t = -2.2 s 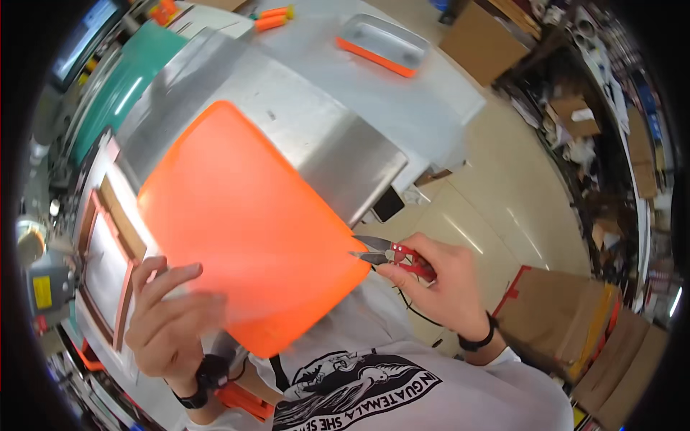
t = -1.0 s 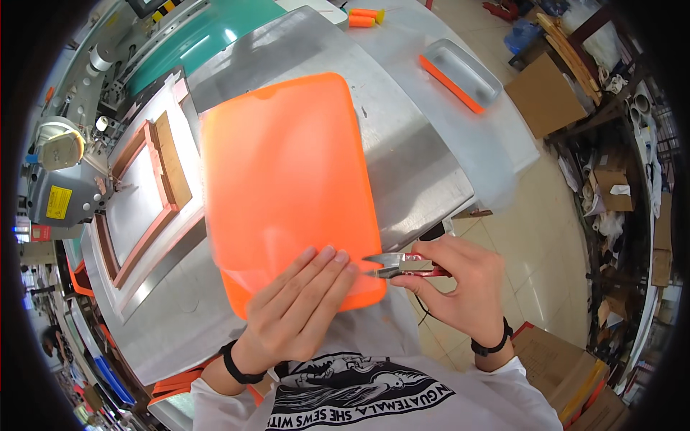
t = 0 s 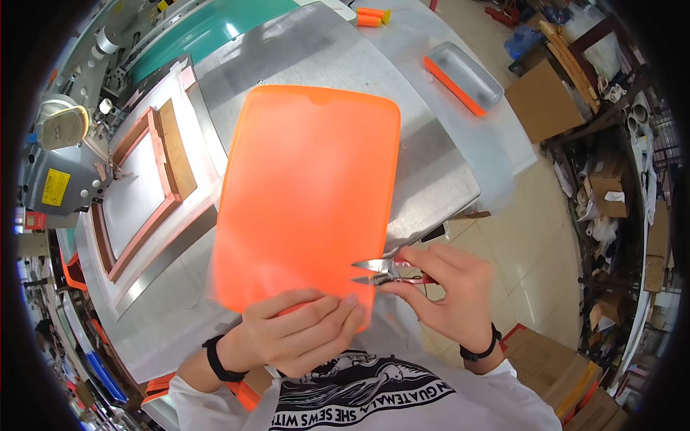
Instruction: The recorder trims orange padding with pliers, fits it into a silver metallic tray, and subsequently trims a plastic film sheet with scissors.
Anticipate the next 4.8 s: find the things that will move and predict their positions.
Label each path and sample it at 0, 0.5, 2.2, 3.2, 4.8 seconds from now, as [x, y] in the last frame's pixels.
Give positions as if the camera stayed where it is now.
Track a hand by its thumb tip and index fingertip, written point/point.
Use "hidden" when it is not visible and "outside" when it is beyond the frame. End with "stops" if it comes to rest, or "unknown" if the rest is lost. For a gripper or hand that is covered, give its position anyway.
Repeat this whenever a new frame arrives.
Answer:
orange tray with silver lining: [307, 203] [303, 211] [298, 240] [298, 222] [424, 260]
red thread snips: [395, 272] [399, 240] [512, 168] [466, 177] hidden
translucent plastic film sheet: [310, 237] [314, 248] [359, 294] [453, 250] hidden
left hand: [338, 315]/[356, 309] [331, 334]/[336, 333] [318, 390]/[317, 360] [315, 329]/[345, 304] [326, 354]/[301, 280]
right hand: [394, 283]/[410, 255] [396, 252]/[417, 227] [461, 179]/[470, 178] [474, 279]/[468, 275] [449, 184]/[469, 175]

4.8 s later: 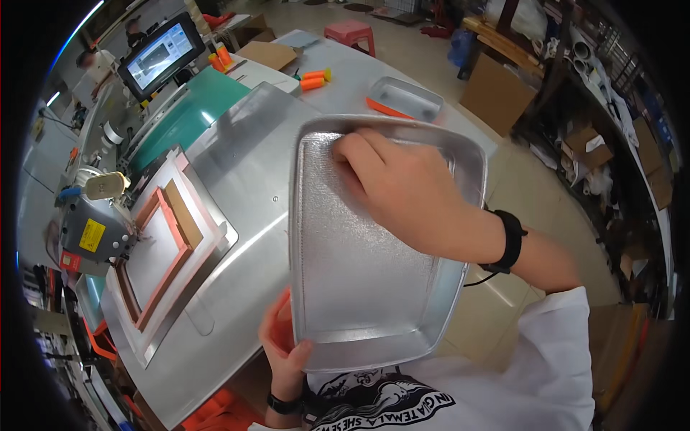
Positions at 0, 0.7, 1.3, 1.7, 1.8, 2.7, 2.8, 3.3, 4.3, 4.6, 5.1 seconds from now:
orange tray with silver lining: [377, 246] [385, 261] [358, 296] [342, 289] [347, 283] [316, 270] [319, 275] [318, 276] [320, 316] [306, 324] [299, 326]
left hand: [313, 338]/[287, 285] [309, 351]/[294, 295] [320, 360]/[313, 299] [303, 332]/[300, 287] [315, 312]/[315, 251] [262, 299]/[242, 223] [264, 304]/[245, 226] [260, 293]/[237, 226] [267, 323]/[279, 283] [263, 308]/[287, 284] [266, 287]/[280, 285]
right hand: [354, 173]/[356, 159] [404, 235]/[403, 233] [425, 259]/[421, 251] [388, 225]/[390, 226] [381, 226]/[383, 226] [390, 230]/[390, 201] [385, 228]/[385, 207] [488, 204]/[485, 197] [358, 302]/[335, 281] [307, 354]/[273, 318] [310, 363]/[266, 318]

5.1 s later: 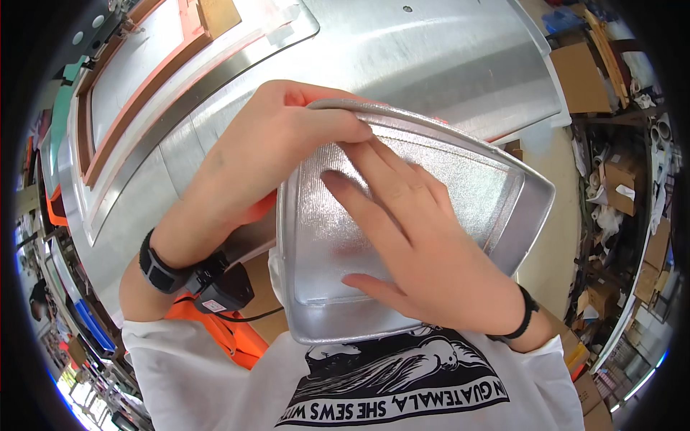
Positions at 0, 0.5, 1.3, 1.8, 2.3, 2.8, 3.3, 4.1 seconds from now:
orange tray with silver lining: [404, 221] [410, 212] [407, 237] [410, 228] [408, 225] [411, 232] [413, 220] [421, 203]
left hand: [372, 125]/[383, 132] [347, 103]/[371, 111] [343, 75]/[366, 104] [343, 79]/[368, 102] [349, 84]/[371, 111] [347, 82]/[370, 111] [349, 92]/[365, 121] [276, 106]/[293, 109]
right hand: [370, 278]/[332, 187] [401, 286]/[352, 200] [383, 138]/[367, 120] [389, 163]/[374, 134] [393, 159]/[382, 130] [384, 135]/[365, 116] [564, 110]/[558, 87] [665, 294]/[665, 288]

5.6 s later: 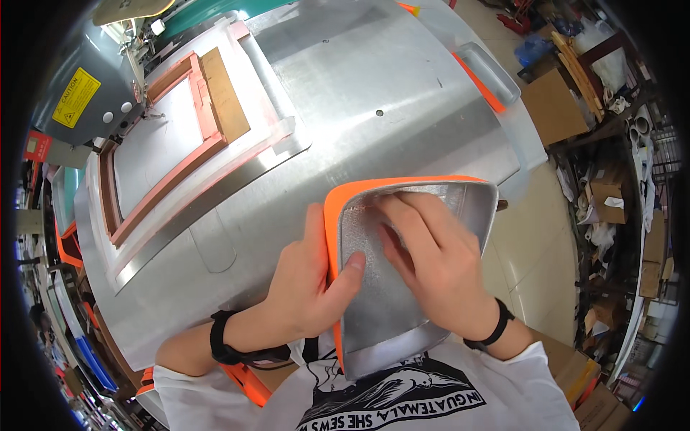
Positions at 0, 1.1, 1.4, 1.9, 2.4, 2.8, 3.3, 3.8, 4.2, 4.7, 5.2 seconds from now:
orange tray with silver lining: [401, 267] [406, 267] [395, 261] [419, 271] [409, 276] [407, 278] [406, 276] [409, 277] [409, 277] [408, 275] [416, 275]
left hand: [359, 256]/[341, 219] [345, 254]/[342, 215] [317, 255]/[315, 217] [323, 264]/[334, 210] [340, 217]/[348, 210] [346, 220]/[352, 213] [349, 211]/[354, 211] [340, 213]/[351, 209] [342, 216]/[352, 210] [341, 214]/[350, 209] [330, 214]/[346, 207]
right hand: [392, 237]/[387, 203] [635, 243]/[639, 244] [611, 256]/[622, 245] [505, 214]/[493, 188] [394, 279]/[402, 222] [404, 256]/[408, 220] [438, 237]/[438, 221] [426, 262]/[433, 214] [428, 258]/[432, 221] [435, 234]/[430, 207] [612, 225]/[621, 206]

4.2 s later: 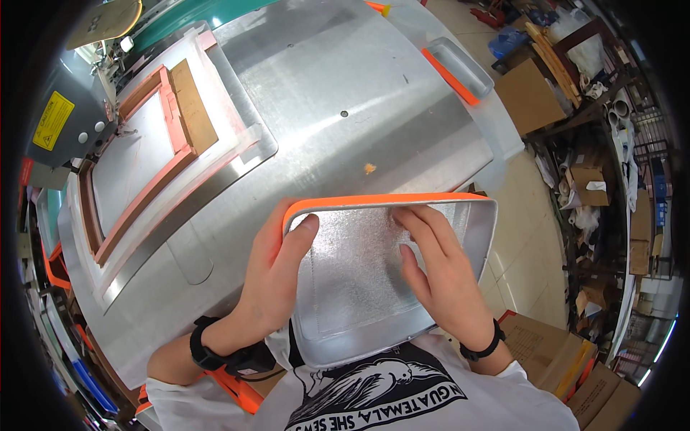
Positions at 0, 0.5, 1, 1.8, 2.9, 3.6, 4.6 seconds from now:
orange tray with silver lining: [383, 276] [381, 274] [391, 273] [635, 290] [537, 256] [539, 211] [527, 242]
left hand: [311, 220]/[321, 213] [309, 218]/[319, 212] [299, 219]/[316, 211] [647, 201]/[652, 183] [534, 192]/[535, 205] [521, 228]/[521, 229] [518, 288]/[498, 284]
right hand: [402, 255]/[403, 217] [407, 230]/[399, 204] [593, 208]/[601, 188] [607, 319]/[619, 322] [556, 252]/[583, 218] [523, 258]/[540, 218] [406, 201]/[434, 180]

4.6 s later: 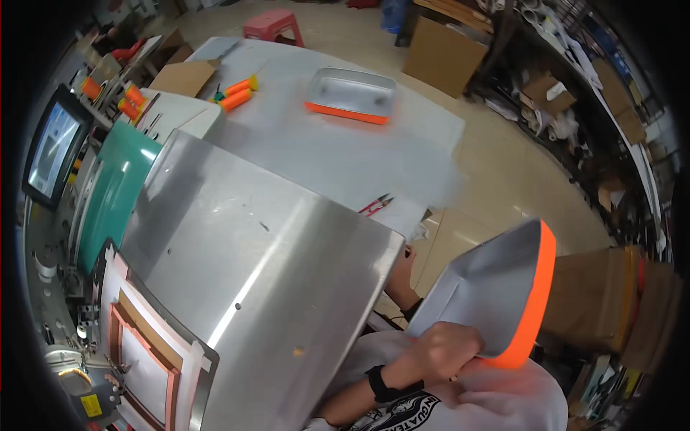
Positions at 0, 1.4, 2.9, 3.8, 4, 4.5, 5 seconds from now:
orange tray with silver lining: [491, 296] [461, 308] [474, 313] [479, 318] [476, 316] [458, 318] [449, 306]
left hand: [483, 365]/[470, 354] [421, 312]/[417, 303] [393, 310]/[410, 306] [375, 326]/[393, 320] [374, 327]/[391, 318] [365, 323]/[384, 312] [361, 323]/[379, 312]
right hand: [374, 265]/[388, 233] [405, 371]/[404, 331] [567, 301]/[558, 271] [547, 340]/[551, 310] [520, 358]/[531, 342] [516, 352]/[515, 345] [512, 358]/[515, 349]

